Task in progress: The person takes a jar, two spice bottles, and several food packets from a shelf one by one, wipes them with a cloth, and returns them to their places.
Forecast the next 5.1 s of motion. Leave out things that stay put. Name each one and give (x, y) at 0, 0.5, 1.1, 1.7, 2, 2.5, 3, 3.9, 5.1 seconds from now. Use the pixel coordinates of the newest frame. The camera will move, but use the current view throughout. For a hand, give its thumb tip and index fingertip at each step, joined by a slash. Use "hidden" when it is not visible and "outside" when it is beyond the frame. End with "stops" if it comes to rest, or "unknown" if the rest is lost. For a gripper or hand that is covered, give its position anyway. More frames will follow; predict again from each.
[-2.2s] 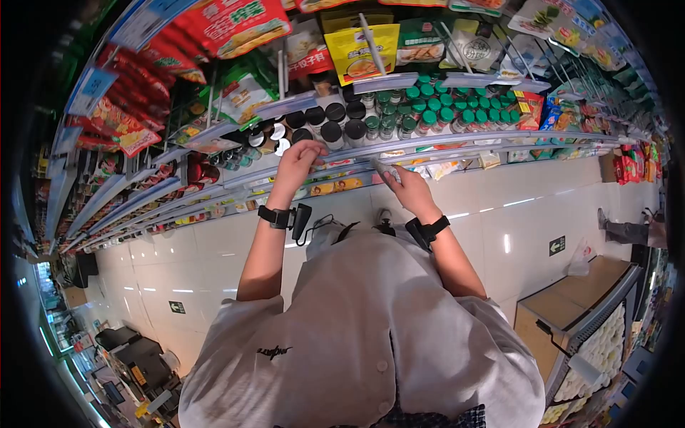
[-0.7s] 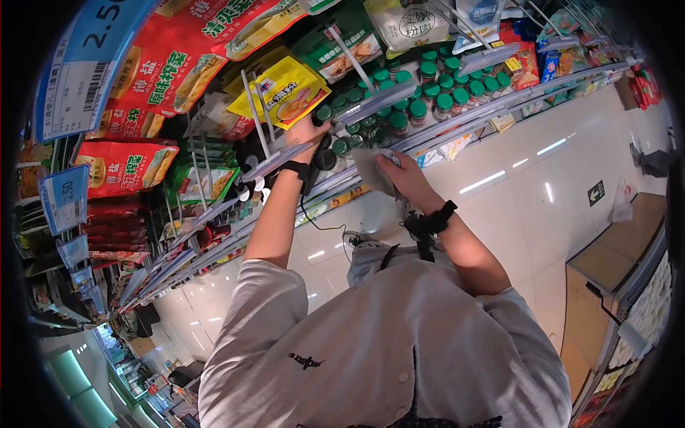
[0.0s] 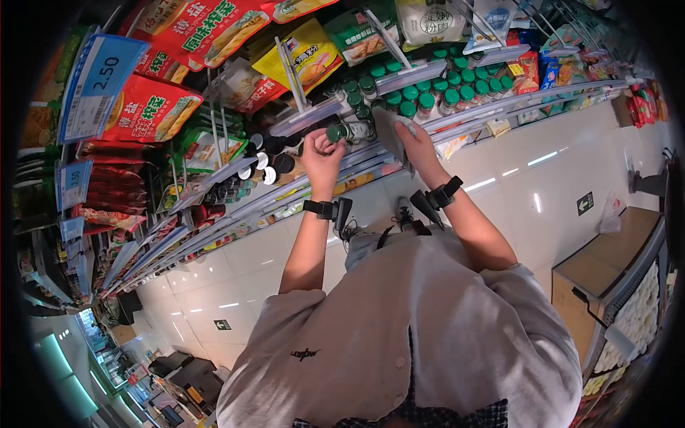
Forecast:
gray cleaning cloth: (390, 133) (372, 202) (369, 183) (330, 199) (317, 203) (316, 219) (289, 222) (311, 217) (302, 185)
green-capped spice bottle: (342, 133) (340, 170) (333, 222) (289, 202) (298, 238) (264, 227) (256, 204) (269, 198) (268, 216)
left hand: (341, 139)/(326, 130) (321, 160)/(333, 149) (331, 233)/(344, 200) (301, 208)/(287, 191) (315, 240)/(290, 217) (234, 227)/(254, 210) (242, 212)/(263, 184) (251, 199)/(260, 181) (232, 208)/(260, 187)
right hand: (396, 125)/(392, 121) (362, 179)/(356, 170) (387, 193)/(368, 162) (343, 243)/(319, 219) (332, 216)/(312, 183) (330, 231)/(297, 211) (319, 260)/(279, 248) (296, 211)/(282, 182) (309, 186)/(297, 166)

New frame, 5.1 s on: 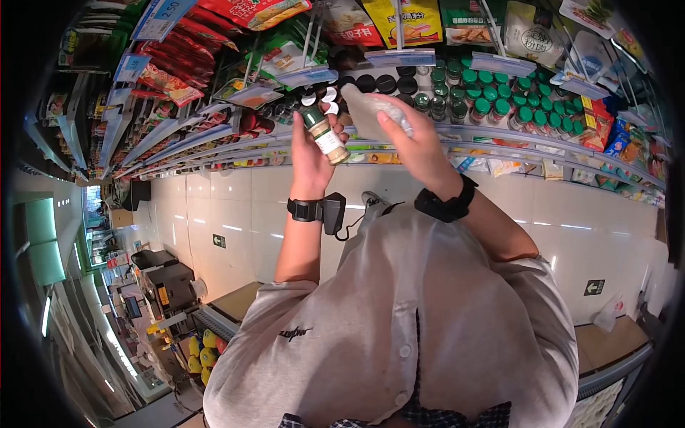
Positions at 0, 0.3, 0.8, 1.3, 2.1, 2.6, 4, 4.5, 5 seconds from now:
gray cleaning cloth: (371, 114) (346, 129) (361, 149) (333, 129) (413, 168) (429, 115) (451, 160) (434, 151) (411, 116)
green-capped spice bottle: (323, 134) (324, 132) (326, 128) (351, 127) (388, 127) (426, 74) hidden hidden hidden
left hand: (293, 113)/(327, 105) (292, 115)/(325, 98) (291, 114)/(328, 100) (283, 112)/(321, 93) (375, 116)/(373, 107) (425, 82)/(425, 62) (425, 75)/(421, 52) (408, 92)/(401, 79) (307, 34)/outside
right hand: (378, 117)/(374, 97) (347, 162)/(322, 139) (355, 144)/(345, 113) (338, 160)/(309, 136) (418, 135)/(402, 135) (435, 98)/(426, 96) (465, 145)/(461, 142) (445, 133)/(440, 130) (431, 100)/(408, 70)

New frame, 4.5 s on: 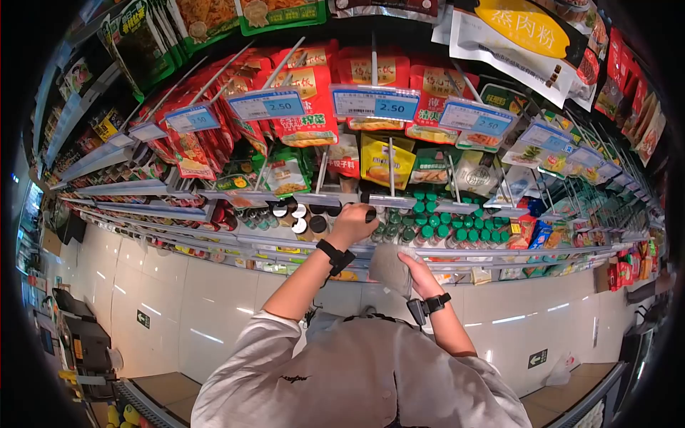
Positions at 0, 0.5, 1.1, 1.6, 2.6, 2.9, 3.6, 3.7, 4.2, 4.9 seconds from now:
gray cleaning cloth: (390, 269) (411, 247) (379, 167) (389, 176) (439, 249) (308, 264) (213, 308) (216, 298) (195, 297) (185, 291)
red pickled mustard packet: (370, 90) (370, 90) (365, 88) (361, 96) (337, 203) (290, 250) (206, 254) (205, 254) (222, 254) (207, 268)
left hand: (377, 221)/(372, 210) (360, 181)/(354, 142) (368, 131)/(362, 115) (355, 128)/(352, 123) (310, 230)/(320, 204) (279, 290)/(285, 246) (193, 286)/(188, 255) (189, 285)/(187, 256) (191, 266)/(218, 257) (169, 272)/(202, 259)
right hand: (400, 255)/(395, 252) (425, 238)/(412, 218) (393, 130)/(403, 113) (405, 161)/(395, 147) (437, 266)/(446, 235) (280, 293)/(266, 256) (215, 336)/(193, 313) (219, 326)/(196, 299) (188, 315)/(186, 287) (185, 312)/(168, 287)

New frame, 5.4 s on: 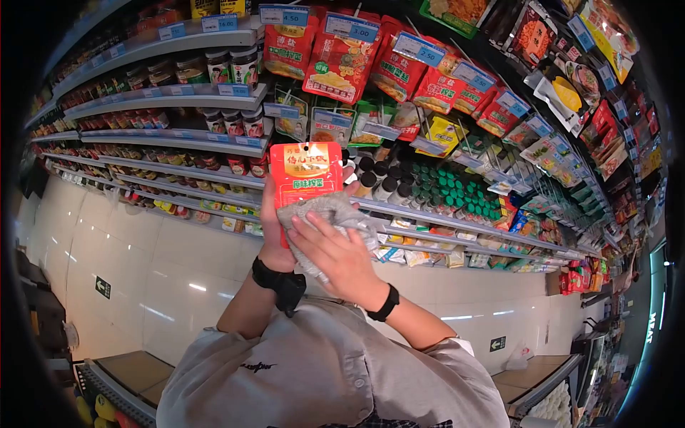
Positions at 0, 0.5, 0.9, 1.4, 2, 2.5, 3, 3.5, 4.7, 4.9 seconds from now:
gray cleaning cloth: (330, 228) (356, 209) (383, 207) (448, 223) (514, 136) (522, 137) (523, 138) (522, 139) (493, 223) (492, 208)
red pickled mustard packet: (307, 187) (320, 178) (371, 180) (448, 172) (458, 108) (456, 95) (471, 98) (470, 97) (444, 83) (444, 83)
left hand: (271, 169)/(327, 155) (285, 161)/(340, 147) (358, 165)/(385, 159) (454, 157)/(452, 144) (469, 121)/(466, 113) (473, 119)/(462, 91) (492, 113)/(484, 97) (493, 109)/(481, 95) (149, 268)/(145, 267) (93, 188)/(91, 178)
right hand: (323, 258)/(297, 228) (341, 250)/(326, 207) (364, 232)/(379, 194) (464, 200)/(459, 188) (518, 144)/(513, 129) (526, 141)/(523, 127) (528, 140)/(524, 127) (526, 142)/(522, 129) (498, 219)/(495, 220) (498, 206)/(496, 204)

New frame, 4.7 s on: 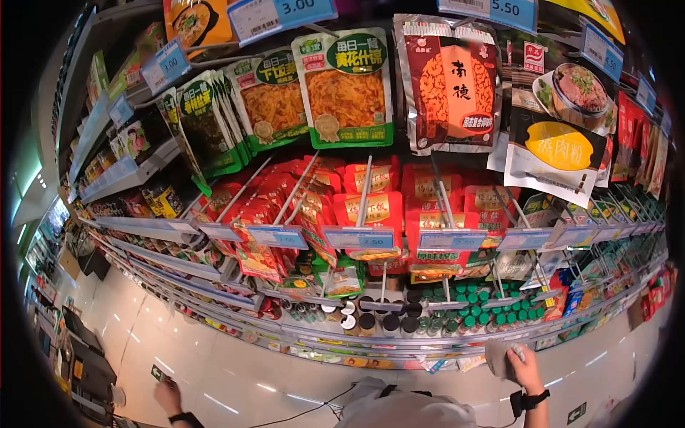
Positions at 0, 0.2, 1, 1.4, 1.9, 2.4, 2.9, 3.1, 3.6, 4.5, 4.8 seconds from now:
gray cleaning cloth: (502, 357) (492, 347) (429, 205) (411, 193) (414, 199) (391, 177) (363, 173) (331, 177) outside (270, 392) (281, 395)
green and white mixed vegetable packet: (345, 90) (345, 90) (347, 90) (350, 89) (348, 88) (354, 86) (336, 92) (309, 89) (269, 306) (281, 384) (269, 383)
left hand: (169, 383)/(167, 381) (115, 335)/(113, 329) (319, 87)/(306, 80) (315, 88)/(296, 92) (319, 72)/(308, 75) (319, 70)/(317, 77) (311, 61)/(318, 59) (275, 46)/(288, 46) (179, 284)/(215, 265) (238, 368)/(266, 364) (225, 362)/(249, 360)
right hand: (508, 352)/(507, 351) (500, 343)/(500, 339) (422, 165)/(413, 143) (391, 156)/(387, 137) (397, 162)/(394, 140) (366, 143)/(382, 133) (332, 130)/(354, 124) (290, 110)/(333, 101) (261, 427)/(272, 398) (265, 407)/(246, 384) (284, 410)/(268, 389)

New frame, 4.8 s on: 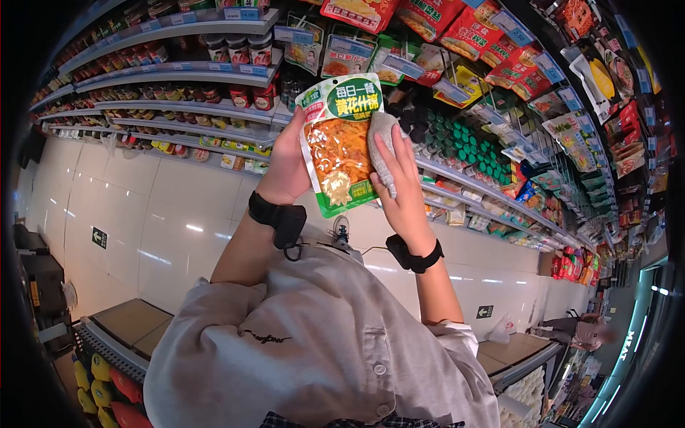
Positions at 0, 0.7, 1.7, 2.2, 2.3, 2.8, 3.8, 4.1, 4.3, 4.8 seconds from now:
gray cleaning cloth: (383, 150) (363, 151) (361, 136) (376, 177) (414, 174) (416, 181) (388, 144) (356, 173) (367, 176) (365, 169)
green and white mixed vegetable packet: (342, 144) (331, 128) (329, 134) (386, 133) (386, 146) (362, 159) (352, 149) (336, 136) (334, 135) (352, 141)
left hand: (299, 105)/(340, 102) (281, 107)/(327, 95) (294, 110)/(333, 104) (379, 149)/(378, 115) (372, 151)/(364, 113) (342, 129)/(363, 136) (329, 125)/(358, 127) (297, 116)/(337, 114) (303, 118)/(338, 115) (325, 131)/(357, 135)
right hand: (370, 178)/(373, 139) (350, 191)/(336, 153) (334, 172)/(335, 130) (386, 150)/(379, 137) (405, 154)/(397, 146) (436, 170)/(425, 165) (361, 158)/(373, 128) (343, 207)/(332, 177) (348, 214)/(337, 183) (336, 204)/(334, 162)

